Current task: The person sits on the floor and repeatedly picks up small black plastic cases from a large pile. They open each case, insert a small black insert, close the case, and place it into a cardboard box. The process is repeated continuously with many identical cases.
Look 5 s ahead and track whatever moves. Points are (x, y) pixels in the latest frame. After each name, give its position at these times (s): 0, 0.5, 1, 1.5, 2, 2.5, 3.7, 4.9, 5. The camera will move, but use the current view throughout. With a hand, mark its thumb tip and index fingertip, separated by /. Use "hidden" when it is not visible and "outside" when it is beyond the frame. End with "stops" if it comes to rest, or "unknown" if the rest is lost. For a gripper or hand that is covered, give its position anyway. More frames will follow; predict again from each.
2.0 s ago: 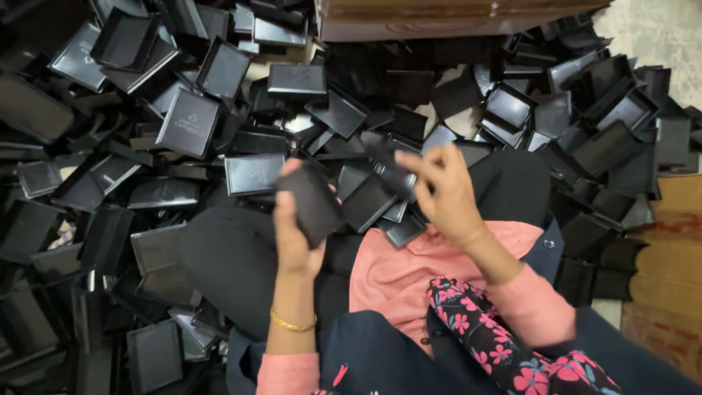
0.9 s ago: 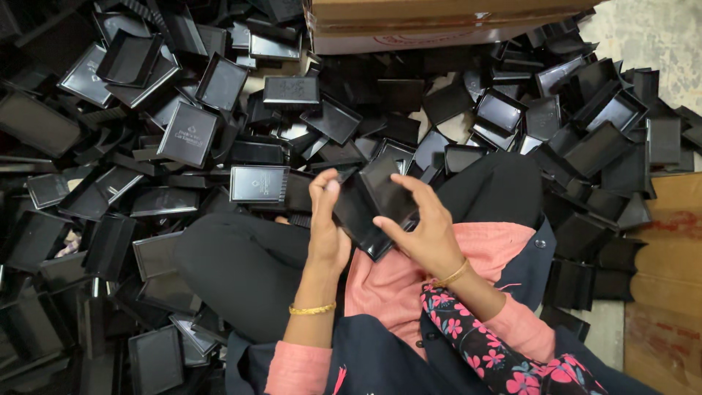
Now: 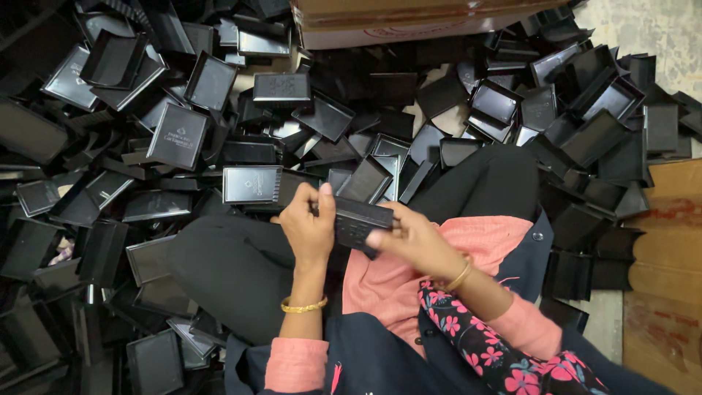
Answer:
black plastic case half: (365, 182) (376, 179) (351, 195) (366, 200) (363, 212) hidden hidden hidden hidden
black plastic case insert: hidden hidden (381, 186) (377, 193) (364, 204) hidden hidden hidden hidden
black plastic case: hidden hidden hidden hidden (348, 179) (351, 177) (373, 202) (363, 127) outside
left hand: (327, 186)/(319, 207) (372, 170)/(366, 146) (350, 189)/(341, 150) (333, 168)/(365, 156) (309, 167)/(331, 186) (375, 184)/(348, 150) (342, 173)/(372, 160) (314, 151)/(322, 150) (345, 154)/(332, 147)
right hand: (379, 230)/(371, 219) (480, 58)/(463, 49) (387, 197)/(398, 178) (370, 222)/(381, 173) (371, 232)/(376, 205) (416, 122)/(405, 112) (379, 223)/(393, 177) (392, 144)/(406, 133) (478, 5)/(462, 36)

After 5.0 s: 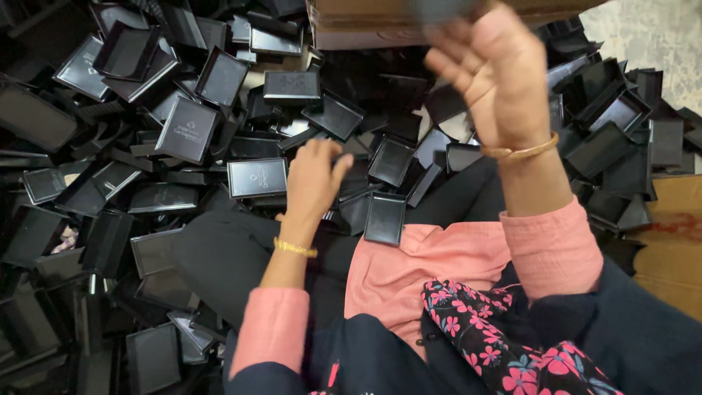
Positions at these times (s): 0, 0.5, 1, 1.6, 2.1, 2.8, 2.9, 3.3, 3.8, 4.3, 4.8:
black ribbed case half: hidden (316, 184) (359, 188) (356, 200) (362, 196) (356, 210) (353, 211) hidden hidden hidden hidden
black plastic case insert: hidden (362, 166) (381, 177) (369, 180) (369, 190) (360, 202) (357, 203) hidden hidden hidden hidden
black ribbed case half: hidden hidden hidden hidden hidden hidden hidden hidden (301, 199) (328, 204) (352, 206)
black plastic case insert: hidden hidden hidden hidden hidden hidden hidden hidden hidden (355, 182) (375, 195)
left hand: (348, 161)/(336, 154) (308, 168)/(309, 164) (379, 213)/(346, 157) (321, 175)/(344, 159) (322, 173)/(352, 156) (312, 169)/(320, 183) (309, 171)/(317, 188) (321, 220)/(333, 207) (293, 188)/(280, 156) (309, 181)/(310, 161) (343, 177)/(350, 166)
right hand: (484, 24)/(468, 52) (381, 160)/(376, 147) (413, 179)/(399, 167) (373, 228)/(378, 179) (369, 237)/(374, 185) (374, 228)/(378, 198) (366, 226)/(368, 203) (463, 75)/(441, 53) (356, 198)/(346, 191) (359, 199)/(355, 170) (372, 219)/(383, 192)

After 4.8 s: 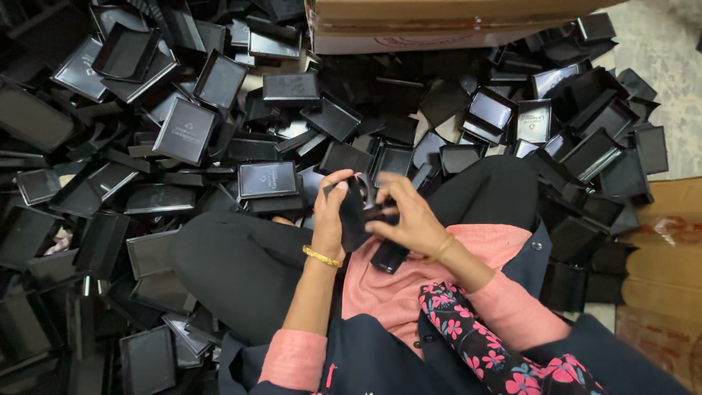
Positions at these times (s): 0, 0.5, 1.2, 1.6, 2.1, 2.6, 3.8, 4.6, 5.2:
black ribbed case half: (350, 214) (363, 218) (361, 227) hidden hidden hidden hidden hidden hidden
black plastic case insert: (373, 203) (375, 207) (365, 217) hidden hidden hidden hidden hidden hidden
glossy black case half: hidden hidden (346, 186) (341, 186) (322, 205) (340, 192) hidden hidden hidden
glossy black case half: hidden hidden hidden hidden hidden hidden hidden (389, 153) (367, 202)
left hand: (341, 185)/(348, 174) (341, 183)/(370, 180) (320, 183)/(333, 200) (371, 205)/(357, 188) (317, 210)/(306, 173) (308, 167)/(329, 154) (374, 151)/(359, 137) (321, 185)/(297, 150) (350, 143)/(362, 124)
right hand: (369, 227)/(380, 200) (372, 227)/(383, 185) (372, 247)/(377, 218) (484, 18)/(454, 8) (351, 182)/(357, 139) (366, 200)/(373, 153) (519, 35)/(488, 37) (405, 176)/(416, 133) (374, 227)/(381, 186)

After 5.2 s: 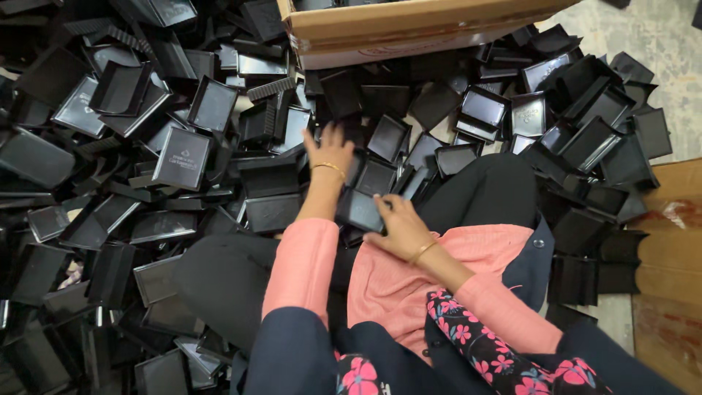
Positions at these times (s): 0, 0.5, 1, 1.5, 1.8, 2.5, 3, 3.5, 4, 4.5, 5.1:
glossy black case half: (365, 211) (409, 191) (427, 148) (394, 161) (406, 164) (363, 166) (347, 193) hidden hidden hidden hidden
black ribbed case half: hidden hidden (383, 189) (363, 202) (340, 175) (347, 175) (345, 206) hidden hidden hidden hidden
black ribbed case half: hidden hidden hidden hidden hidden hidden (259, 128) (262, 125) (337, 191) (347, 210) (351, 221)
black plastic case insert: hidden hidden hidden hidden hidden hidden hidden hidden (410, 187) (365, 199) (357, 208)
left hand: (343, 154)/(354, 134) (376, 160)/(386, 149) (372, 210)/(373, 184) (360, 188)/(368, 165) (323, 189)/(314, 168) (330, 170)/(358, 159) (301, 167)/(319, 178) (300, 137)/(289, 134) (304, 186)/(313, 167) (320, 184)/(344, 160) (321, 179)/(324, 192)
right hand: (374, 235)/(377, 194) (427, 203)/(417, 191) (424, 180)/(420, 158) (390, 185)/(386, 167) (391, 199)/(418, 156) (355, 209)/(375, 156) (363, 222)/(366, 191) (453, 33)/(433, 20) (417, 178)/(415, 166) (362, 221)/(377, 178) (363, 224)/(363, 210)

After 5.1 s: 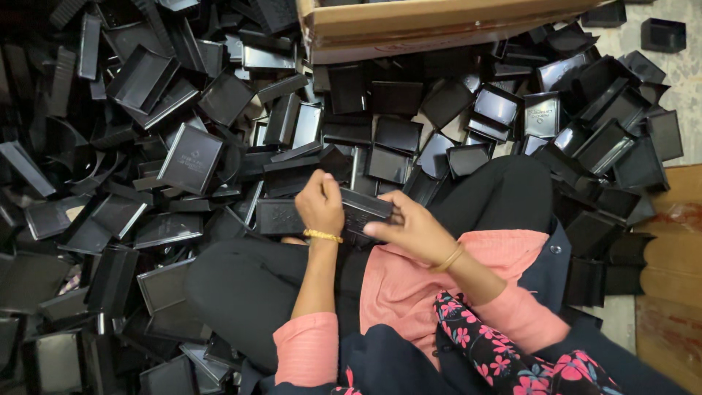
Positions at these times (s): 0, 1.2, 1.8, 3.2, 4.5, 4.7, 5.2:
black plastic case insert: hidden (375, 167) (357, 189) (353, 205) hidden hidden hidden
left hand: (328, 174)/(331, 187) (335, 185)/(338, 163) (309, 172)/(333, 161) (320, 168)/(349, 166) (337, 142)/(301, 115) (317, 136)/(295, 100) (338, 175)/(339, 171)
right hand: (372, 221)/(371, 206) (398, 167)/(394, 146) (356, 215)/(365, 171) (354, 227)/(355, 182) (349, 189)/(369, 147) (353, 208)/(357, 161) (370, 183)/(371, 181)

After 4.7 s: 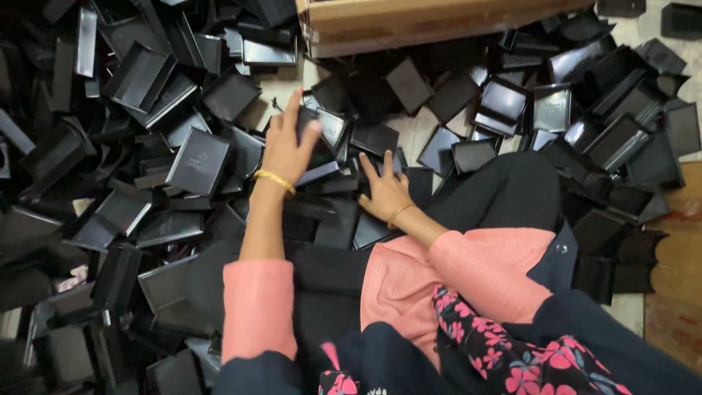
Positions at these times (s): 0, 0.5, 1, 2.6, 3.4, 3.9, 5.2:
black plastic case insert: hidden (368, 173) (379, 161) hidden hidden hidden hidden
black plastic case: hidden hidden hidden hidden (344, 195) (327, 211) (346, 210)
left hand: (321, 127)/(298, 90) (342, 166)/(344, 162) (330, 163)/(337, 156) (211, 84)/(168, 52) (340, 232)/(335, 194) (319, 198)/(314, 162) (309, 178)/(339, 172)
right hand: (358, 199)/(362, 152) (375, 175)/(376, 172) (375, 178)/(386, 166) outside (388, 169)/(385, 148) (382, 164)/(380, 149) (353, 227)/(349, 191)

